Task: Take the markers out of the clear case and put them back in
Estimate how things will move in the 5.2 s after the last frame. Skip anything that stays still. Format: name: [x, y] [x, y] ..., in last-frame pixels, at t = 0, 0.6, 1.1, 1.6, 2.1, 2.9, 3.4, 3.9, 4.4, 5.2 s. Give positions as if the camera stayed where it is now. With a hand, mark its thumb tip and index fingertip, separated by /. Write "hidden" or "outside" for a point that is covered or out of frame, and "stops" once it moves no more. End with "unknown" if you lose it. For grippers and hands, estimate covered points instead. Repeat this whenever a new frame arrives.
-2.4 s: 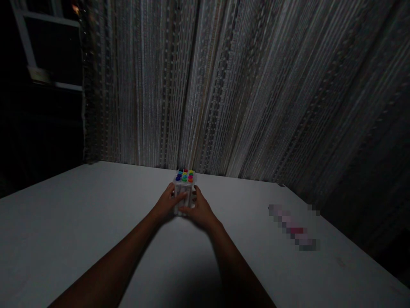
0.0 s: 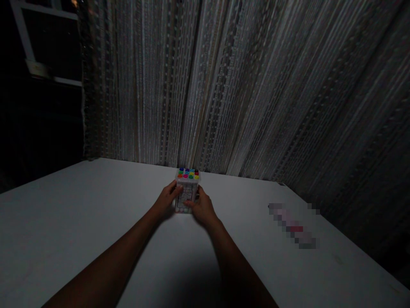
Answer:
left hand: [183, 185]/[187, 183] [181, 183]/[183, 178] [182, 183]/[183, 178] [184, 187]/[184, 180] [178, 183]/[184, 177] [181, 185]/[185, 179] [182, 186]/[185, 178] [184, 188]/[184, 177] stops
right hand: [185, 202]/[191, 185] [182, 204]/[188, 187] [182, 204]/[189, 188] [182, 203]/[189, 187] [192, 184]/[190, 179] [192, 187]/[193, 178] [188, 189]/[191, 178] [187, 189]/[191, 178] [186, 189]/[190, 177] [190, 185]/[190, 178]

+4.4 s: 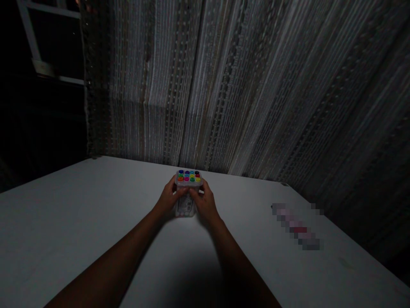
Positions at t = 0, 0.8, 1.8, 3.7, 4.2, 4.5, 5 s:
clear plastic marker case: [186, 196] [187, 196] [185, 196] [189, 195] [196, 193] [198, 192] [202, 191]
left hand: [188, 187]/[187, 177] [183, 184]/[186, 175] [186, 188]/[188, 180] [181, 183]/[181, 167] [177, 179]/[188, 182] [178, 182]/[185, 185] [176, 185]/[179, 186]

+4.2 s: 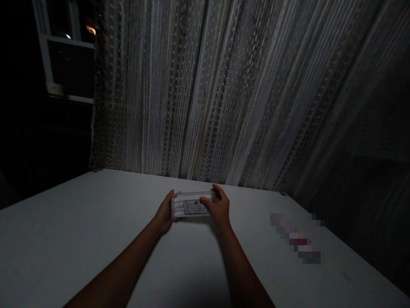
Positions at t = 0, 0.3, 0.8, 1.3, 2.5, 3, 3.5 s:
clear plastic marker case: [193, 204] [196, 204] [199, 202] [198, 203] [220, 207] [242, 213] [236, 203]
bunch of white markers with colored caps: [192, 205] [190, 205] [185, 205] [184, 206] [190, 212] [196, 218] [197, 222]
left hand: [175, 191]/[185, 194] [175, 194]/[183, 196] [174, 197]/[177, 198] [171, 195]/[170, 194] [177, 224]/[187, 208] [179, 225]/[183, 207] [190, 235]/[194, 205]
right hand: [201, 197]/[211, 185] [205, 193]/[213, 185] [209, 190]/[216, 185] [211, 190]/[215, 188] [232, 187]/[233, 187] [257, 194]/[258, 195] [252, 196]/[246, 198]

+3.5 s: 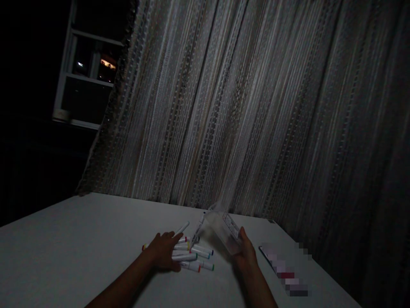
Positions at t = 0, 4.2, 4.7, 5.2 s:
clear plastic marker case: [224, 232] [173, 265] [98, 232] hidden
left hand: [176, 270]/[182, 234] [165, 273]/[160, 252] [107, 238]/[97, 237] unknown

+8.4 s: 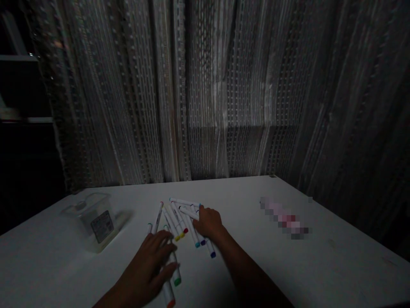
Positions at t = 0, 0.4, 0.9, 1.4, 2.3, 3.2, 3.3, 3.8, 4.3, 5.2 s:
bunch of white markers with colored caps: [182, 231] [180, 229] [179, 230] [179, 231] [176, 231] stops
left hand: [171, 264]/[177, 246] [170, 241]/[170, 224] [170, 229]/[166, 218] [173, 243]/[168, 230] [175, 237]/[170, 224] [167, 252]/[173, 220] [168, 250]/[173, 219] [169, 254]/[173, 216] [162, 238]/[160, 237] [161, 239]/[160, 240]
right hand: [195, 219]/[200, 210] [191, 218]/[197, 208] [181, 226]/[187, 207] [174, 232]/[182, 209] [173, 232]/[178, 215] [166, 257]/[171, 219] unknown

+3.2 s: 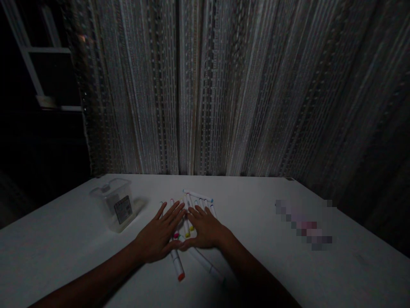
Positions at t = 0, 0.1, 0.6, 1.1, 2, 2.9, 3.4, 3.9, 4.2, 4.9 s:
bunch of white markers with colored caps: [188, 226] [187, 226] [188, 227] [186, 224] [187, 225] [185, 230] [185, 224] [187, 222] [191, 225] [195, 236]
left hand: [180, 243]/[187, 212] [180, 241]/[186, 211] [182, 244]/[186, 208] [176, 229]/[173, 227] [174, 229]/[173, 230] [173, 241]/[177, 222] [174, 223]/[175, 209] [186, 212]/[186, 203] [188, 211]/[190, 207] [194, 215]/[195, 196]

